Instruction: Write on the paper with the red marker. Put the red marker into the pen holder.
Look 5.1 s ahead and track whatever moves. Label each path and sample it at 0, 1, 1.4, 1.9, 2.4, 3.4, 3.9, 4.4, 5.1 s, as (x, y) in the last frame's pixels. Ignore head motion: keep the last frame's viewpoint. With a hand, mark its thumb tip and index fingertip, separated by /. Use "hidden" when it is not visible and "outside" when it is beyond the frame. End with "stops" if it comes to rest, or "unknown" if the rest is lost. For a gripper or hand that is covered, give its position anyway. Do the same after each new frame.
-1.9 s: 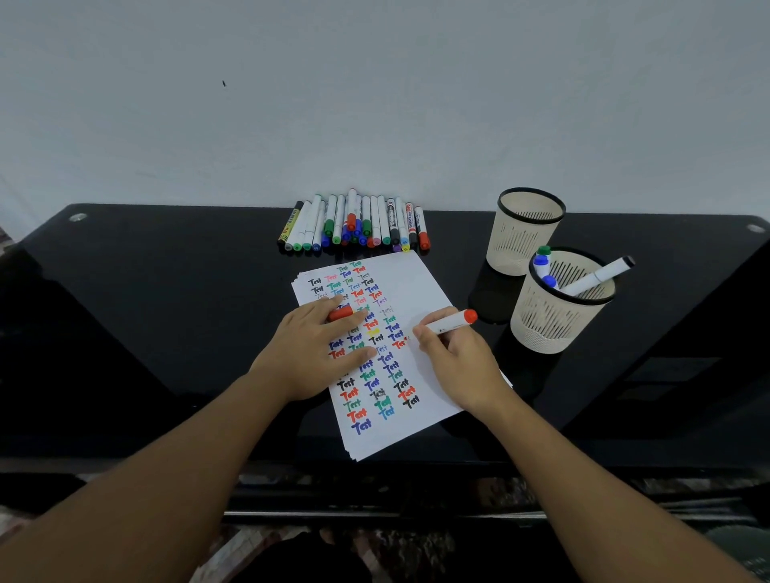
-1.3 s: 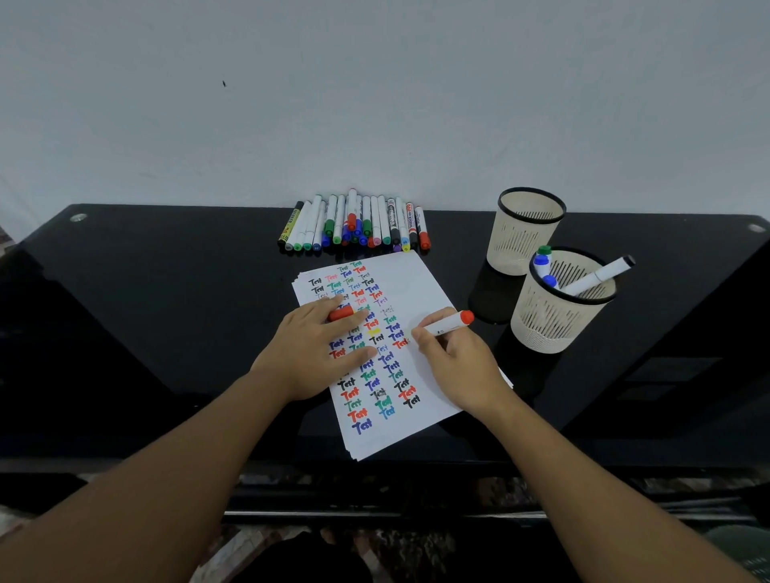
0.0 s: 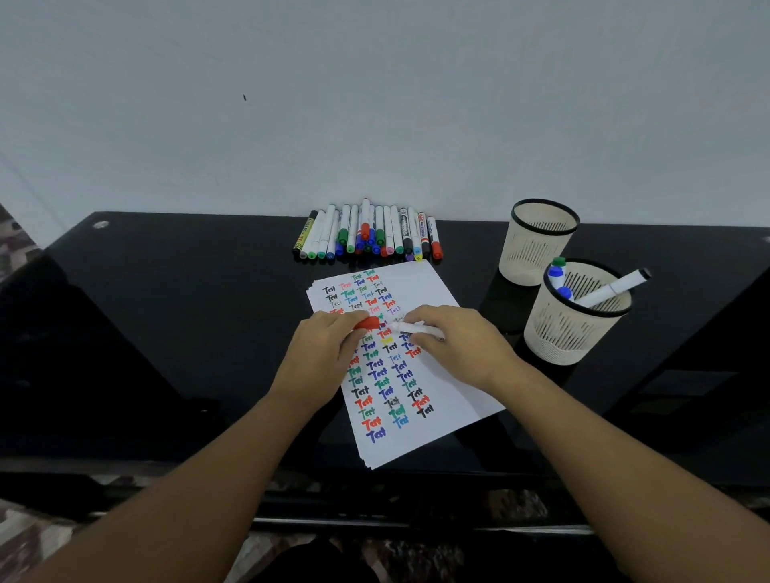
white marker with red end: (417, 328) (436, 317) (439, 299) (532, 228) (620, 252) (581, 299) stops
red marker cap: (368, 323) (418, 301) (432, 283) (500, 261) (596, 299) hidden hidden hidden hidden
left hand: (360, 330)/(363, 312) (382, 344)/(368, 316) (392, 352)/(372, 315) (394, 353)/(374, 316) (390, 353)/(371, 316) (365, 339)/(349, 298) stops
right hand: (410, 332)/(402, 316) (423, 320)/(407, 285) (441, 309)/(411, 298) (515, 229)/(508, 259) (594, 260)/(617, 266) (432, 271)/(429, 258) (432, 261)/(434, 252) (434, 261)/(434, 255) (438, 245)/(439, 235)

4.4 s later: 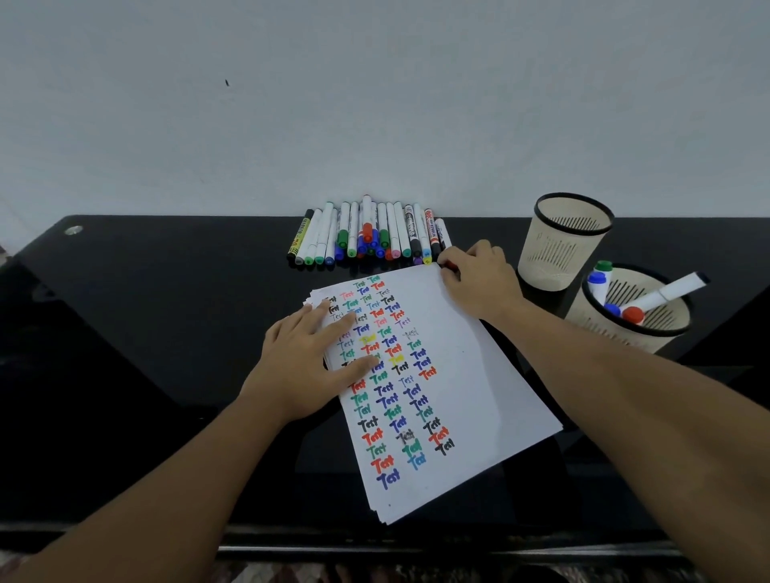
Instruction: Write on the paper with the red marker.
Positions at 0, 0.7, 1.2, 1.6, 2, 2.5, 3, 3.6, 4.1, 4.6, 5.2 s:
white marker with red end: (444, 236) (456, 246) (412, 326) (404, 352) (398, 359) (395, 360) (397, 361) (392, 364) (392, 365) (428, 347) (476, 324)
red marker cap: hidden (454, 245) (400, 322) (393, 351) (387, 358) (383, 359) (386, 360) (381, 363) (380, 365) (371, 356) (373, 351)
left hand: (371, 358)/(355, 310) (373, 358)/(354, 309) (375, 361)/(358, 323) (375, 374)/(367, 334) (369, 373)/(371, 343) (370, 373)/(369, 339) (370, 372)/(368, 341) (371, 373)/(374, 347) (373, 374)/(372, 350) (365, 370)/(362, 351) (395, 394)/(400, 351)
right hand: (445, 265)/(444, 258) (453, 250)/(454, 238) (400, 327)/(400, 317) (395, 352)/(405, 348) (387, 357)/(401, 354) (385, 362)/(398, 358) (388, 362)/(399, 357) (383, 365)/(394, 354) (384, 368)/(390, 359) (441, 320)/(411, 300) (454, 331)/(441, 346)

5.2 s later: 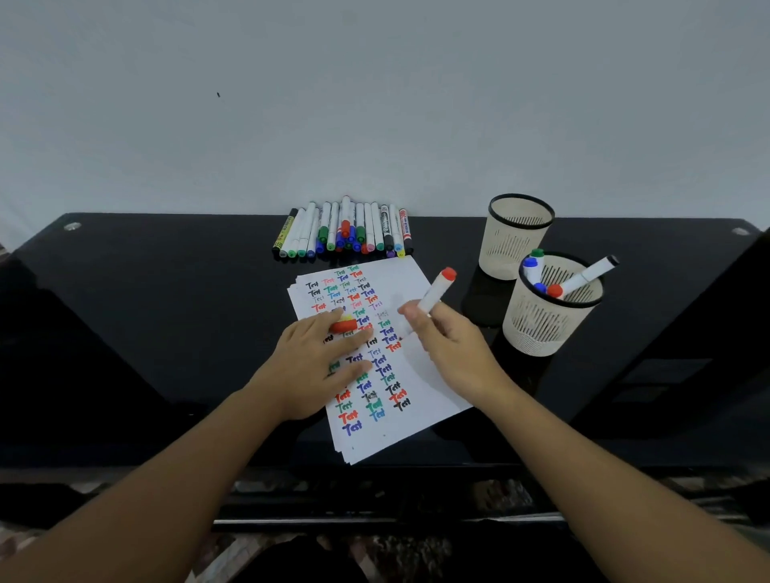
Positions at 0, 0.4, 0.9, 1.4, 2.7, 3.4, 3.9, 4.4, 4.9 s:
white marker with red end: (430, 299) (443, 333) (436, 335) (435, 336) (439, 335) (443, 334) (454, 334) (425, 334) (426, 319)
left hand: (363, 362)/(370, 328) (364, 361)/(362, 324) (364, 362)/(361, 324) (365, 361)/(361, 324) (365, 361)/(361, 325) (365, 361)/(361, 324) (370, 362)/(359, 295) (341, 329)/(344, 316) (349, 333)/(351, 316)
right hand: (410, 306)/(402, 320) (410, 335)/(410, 346) (407, 339)/(406, 341) (405, 340)/(405, 344) (413, 338)/(412, 346) (417, 337)/(416, 348) (427, 326)/(426, 320) (423, 341)/(414, 299) (417, 325)/(423, 316)

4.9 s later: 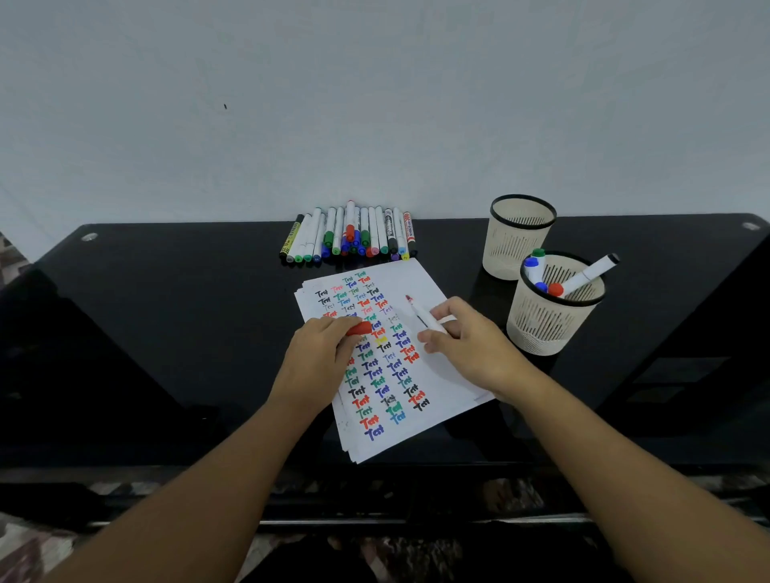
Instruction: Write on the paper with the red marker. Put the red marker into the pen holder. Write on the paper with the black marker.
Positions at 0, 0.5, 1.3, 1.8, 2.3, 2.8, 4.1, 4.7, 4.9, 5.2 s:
white marker with red end: (430, 321) (419, 328) (398, 326) (416, 328) (432, 310) (527, 219) (575, 288) stops
red marker cap: (360, 328) (362, 328) (373, 317) (397, 315) (434, 267) (501, 264) hidden hidden hidden hidden
left hand: (355, 336)/(356, 319) (355, 337)/(356, 317) (369, 342)/(353, 294) (379, 351)/(358, 318) (388, 353)/(368, 313) (389, 356)/(370, 314) (364, 342)/(342, 303) (354, 339)/(339, 304) stops
right hand: (421, 327)/(427, 318) (420, 333)/(409, 319) (391, 326)/(378, 286) (406, 330)/(385, 290) (427, 306)/(402, 286) (509, 224)/(521, 232) (459, 236)/(459, 240) (418, 254)/(411, 240) (419, 255)/(416, 243) (422, 257)/(420, 249)

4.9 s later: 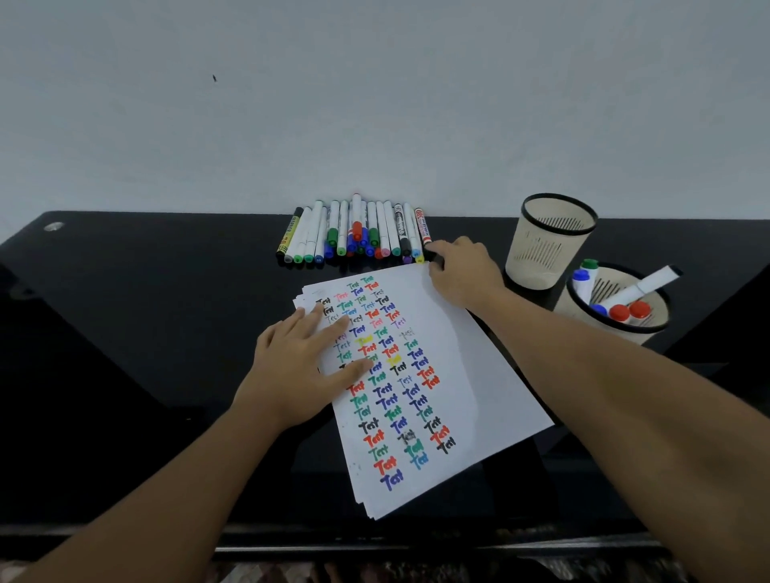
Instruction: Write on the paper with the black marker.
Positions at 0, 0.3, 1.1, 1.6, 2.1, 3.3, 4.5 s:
black marker with red-lettered white barrel: (423, 230) (440, 230) (405, 286) (387, 333) (376, 339) (473, 330) (502, 377)
black marker cap: (430, 250) (422, 258) (395, 284) (374, 331) (365, 339) (361, 345) (359, 343)
left hand: (367, 361)/(349, 315) (368, 360)/(349, 314) (370, 361)/(345, 312) (361, 358)/(342, 309) (358, 357)/(347, 312) (392, 393)/(395, 346) (390, 390)/(381, 339)
right hand: (436, 258)/(431, 245) (439, 261)/(435, 250) (396, 293)/(390, 271) (377, 338)/(372, 322) (370, 342)/(368, 332) (457, 322)/(446, 327) (456, 382)/(453, 385)

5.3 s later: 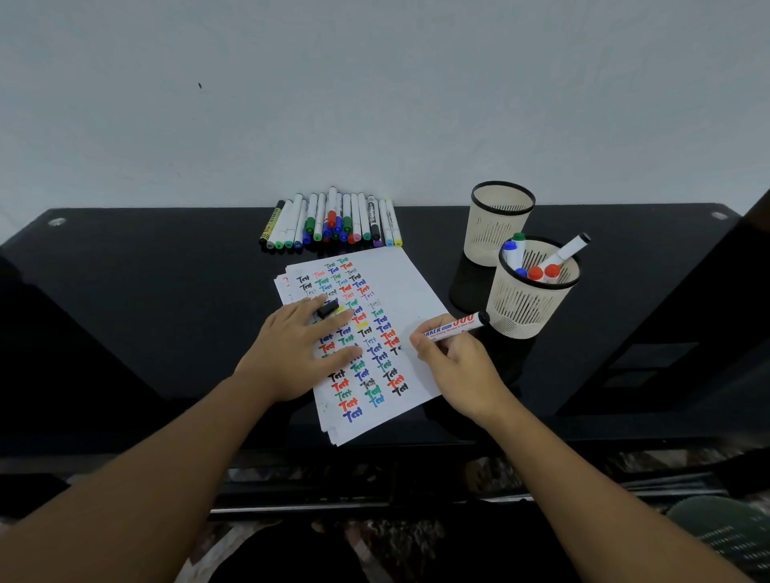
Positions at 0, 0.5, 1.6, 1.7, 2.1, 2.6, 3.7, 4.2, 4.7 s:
black marker with red-lettered white barrel: (452, 327) (447, 328) (450, 327) (451, 327) (453, 328) (419, 340) (402, 311) (396, 316) (385, 316)
black marker cap: (327, 308) (327, 308) (327, 308) (328, 308) (326, 307) (327, 307) (348, 312) stops
left hand: (354, 346)/(350, 309) (354, 346)/(349, 308) (355, 347)/(350, 309) (355, 346)/(350, 308) (355, 346)/(350, 310) (327, 312)/(320, 299) (341, 320)/(343, 300) (342, 324)/(345, 304) (347, 327)/(348, 307)
right hand: (415, 333)/(414, 339) (412, 336)/(412, 341) (416, 333)/(418, 346) (416, 331)/(417, 340) (419, 325)/(419, 323) (431, 348)/(411, 299) (397, 313)/(384, 299) (392, 317)/(379, 306) (380, 315)/(369, 297)

